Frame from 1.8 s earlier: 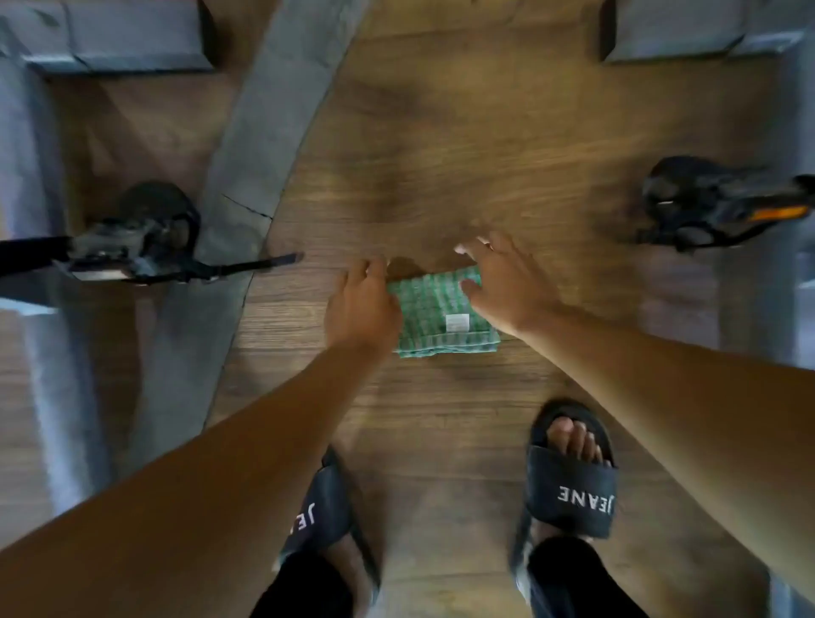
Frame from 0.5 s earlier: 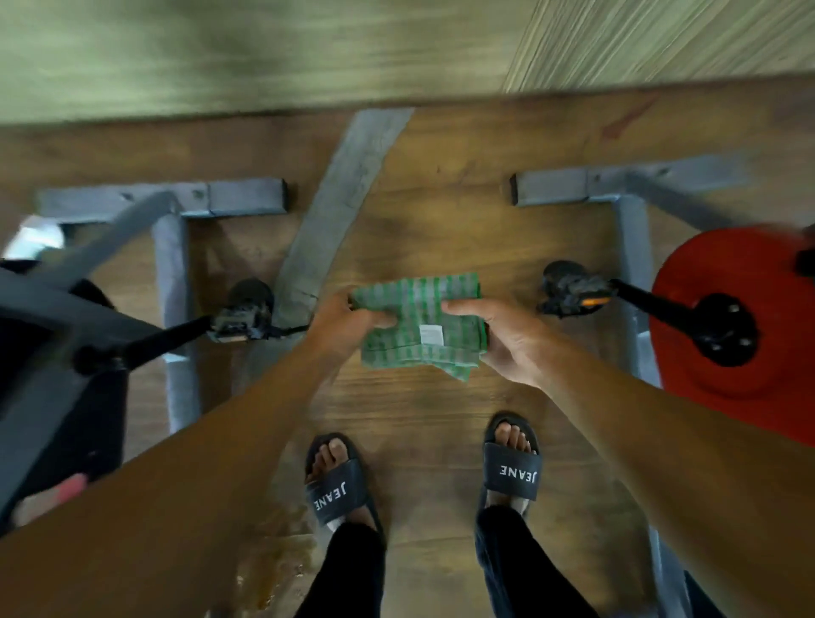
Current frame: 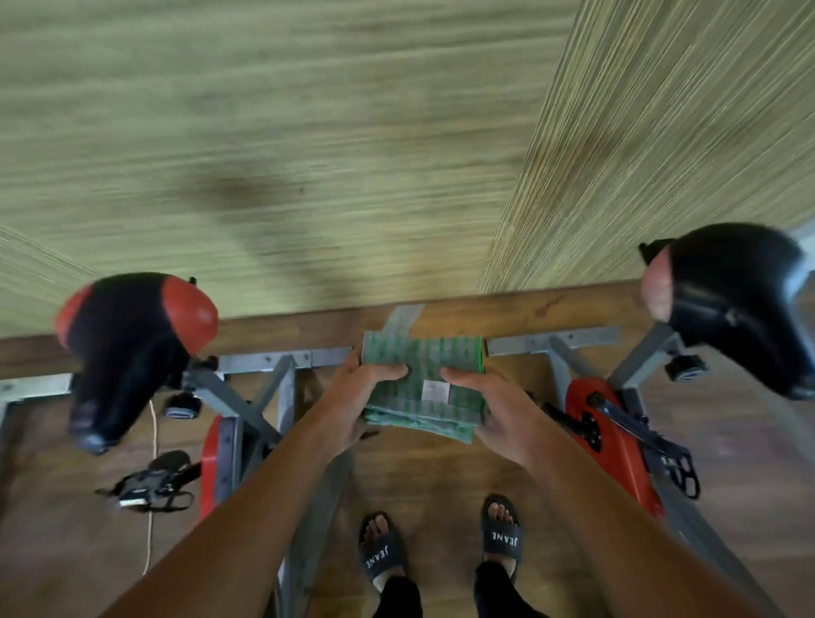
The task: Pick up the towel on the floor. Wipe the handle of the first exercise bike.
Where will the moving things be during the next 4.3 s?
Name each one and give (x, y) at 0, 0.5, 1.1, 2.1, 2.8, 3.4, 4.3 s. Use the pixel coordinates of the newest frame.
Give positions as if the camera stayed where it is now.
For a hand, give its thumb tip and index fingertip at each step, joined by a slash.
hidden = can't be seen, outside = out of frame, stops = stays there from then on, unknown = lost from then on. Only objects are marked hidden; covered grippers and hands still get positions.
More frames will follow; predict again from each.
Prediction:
green striped towel: (423, 384) (462, 429) (494, 453) outside hidden hidden hidden
left hand: (411, 373)/(406, 353) (432, 415)/(440, 393) (481, 352)/(480, 352) outside unknown
right hand: (436, 376)/(430, 365) (485, 435)/(467, 404) (502, 351)/(429, 373) outside unknown

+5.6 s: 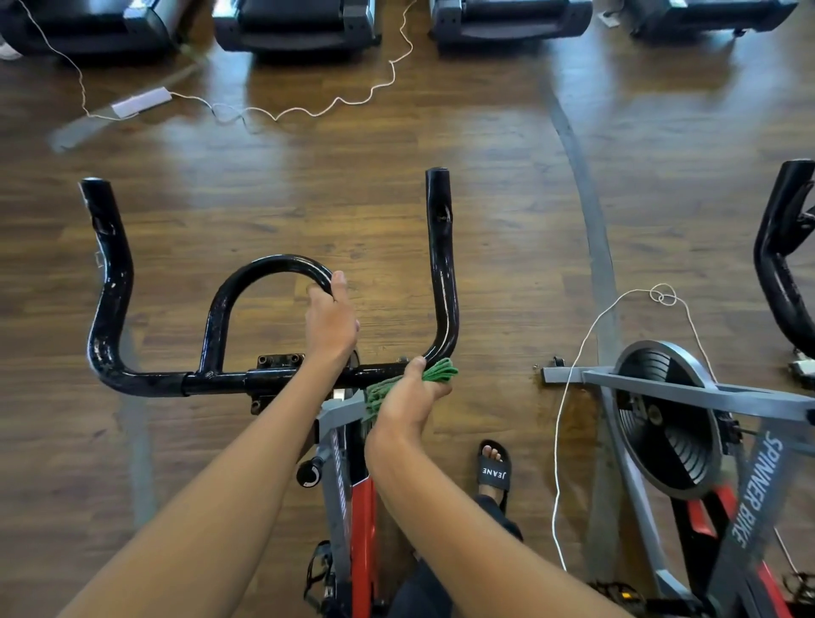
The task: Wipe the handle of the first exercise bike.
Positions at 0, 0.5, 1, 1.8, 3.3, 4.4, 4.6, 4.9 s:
green striped towel: (407, 384) (404, 384) (457, 290) (472, 242) (428, 308) (469, 247) (431, 199) (428, 205)
left hand: (336, 271)/(340, 294) (339, 273)/(339, 290) (339, 270)/(336, 291) (340, 268)/(339, 289) (416, 284)/(413, 290) (346, 258)/(357, 249) (250, 255)/(256, 251) (237, 279)/(230, 275)
right hand: (417, 364)/(438, 367) (429, 336)/(442, 362) (438, 257)/(463, 281) (460, 241)/(468, 220) (451, 266)/(393, 280) (474, 233)/(487, 213) (419, 216)/(438, 167) (409, 221)/(431, 170)

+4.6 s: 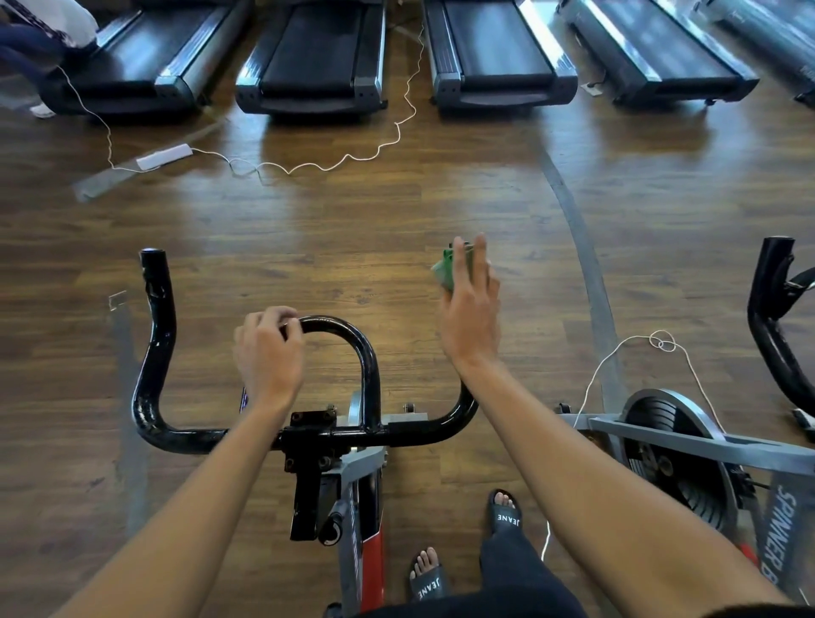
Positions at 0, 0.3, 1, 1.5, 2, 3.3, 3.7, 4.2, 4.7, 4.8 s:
green striped towel: (455, 269) (451, 274) (464, 330) (448, 427) (438, 412) hidden (465, 244) (421, 413) (387, 430) (387, 432)
left hand: (289, 318)/(293, 313) (274, 339)/(264, 334) (274, 335)/(275, 341) (278, 335)/(268, 362) stops
right hand: (444, 284)/(461, 242) (435, 288)/(455, 244) (445, 342)/(454, 301) (418, 423)/(433, 385) (422, 434)/(429, 392) (428, 391)/(463, 398) (441, 292)/(451, 281) (400, 411)/(423, 418) (387, 450)/(390, 414) (385, 448)/(388, 414)

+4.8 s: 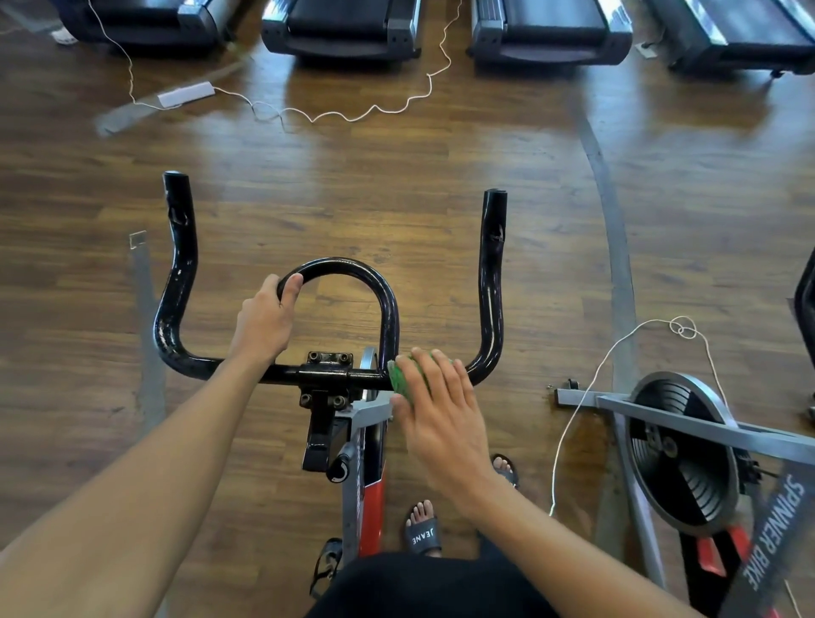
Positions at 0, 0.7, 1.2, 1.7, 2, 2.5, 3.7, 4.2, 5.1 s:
green striped towel: (402, 377) (400, 381) (493, 354) (497, 248) (495, 317) (457, 390) (397, 439) (324, 380) (385, 324)
left hand: (299, 274)/(291, 299) (299, 273)/(288, 297) (394, 280)/(380, 303) (393, 288)/(382, 305) (394, 287)/(380, 301) (368, 289)/(377, 300) (281, 378)/(276, 365) (204, 355)/(153, 349) (200, 355)/(146, 347)
right hand: (400, 392)/(404, 361) (418, 395)/(417, 357) (508, 325)/(506, 310) (503, 210)/(483, 225) (503, 273)/(474, 288) (472, 361)/(438, 346) (395, 398)/(372, 403) (336, 396)/(316, 360) (392, 347)/(362, 313)

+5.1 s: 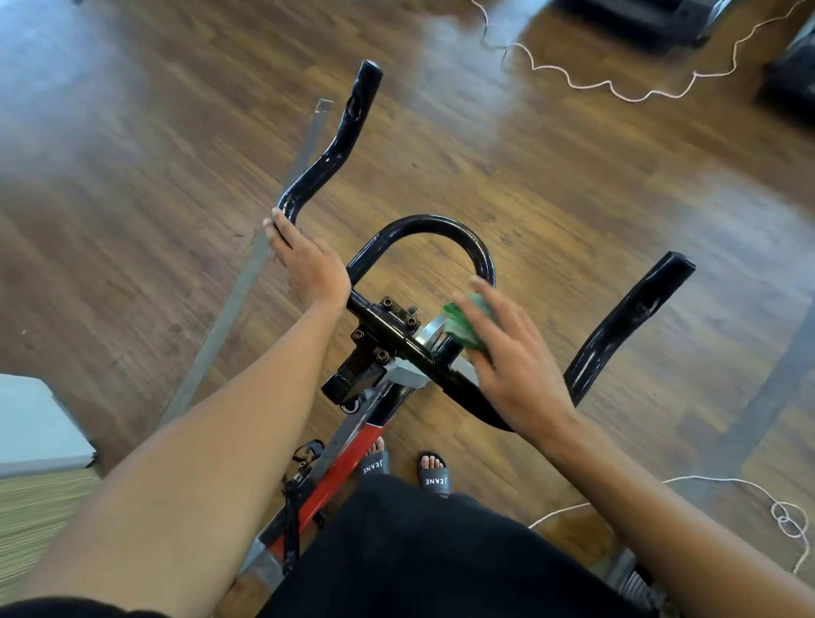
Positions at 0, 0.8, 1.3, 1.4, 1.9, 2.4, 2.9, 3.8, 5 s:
green striped towel: (467, 320) (472, 319) (459, 282) (457, 296) (472, 237) (454, 241) (419, 229) (360, 243) (476, 263)
left hand: (302, 242)/(269, 210) (302, 243)/(270, 209) (302, 242)/(271, 210) (301, 245)/(270, 211) (313, 160)/(306, 157) (321, 160)/(318, 165) stops
right hand: (459, 345)/(454, 296) (444, 332)/(437, 303) (464, 291)/(465, 253) (455, 311)/(464, 269) (469, 246)/(498, 223) (413, 213)/(435, 190) (386, 210)/(401, 197) (340, 242)/(351, 229) (477, 223)/(463, 253)

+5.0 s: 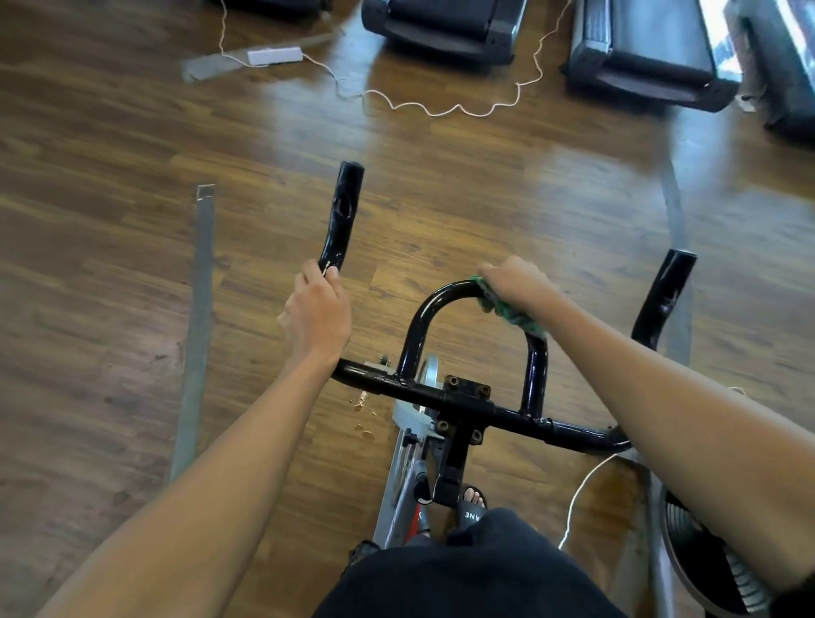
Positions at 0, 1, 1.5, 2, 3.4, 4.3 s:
green striped towel: (506, 310) (538, 374) (530, 330) (404, 338) (590, 365) (508, 373)
left hand: (330, 266)/(318, 269) (328, 267)/(312, 266) (325, 267)/(313, 271) (328, 266)/(316, 269) (438, 296)/(431, 279) (485, 345)/(487, 342)
right hand: (492, 274)/(488, 305) (537, 329)/(502, 360) (491, 298)/(504, 330) (389, 333)/(408, 341) (589, 349)/(575, 339) (521, 368)/(500, 343)

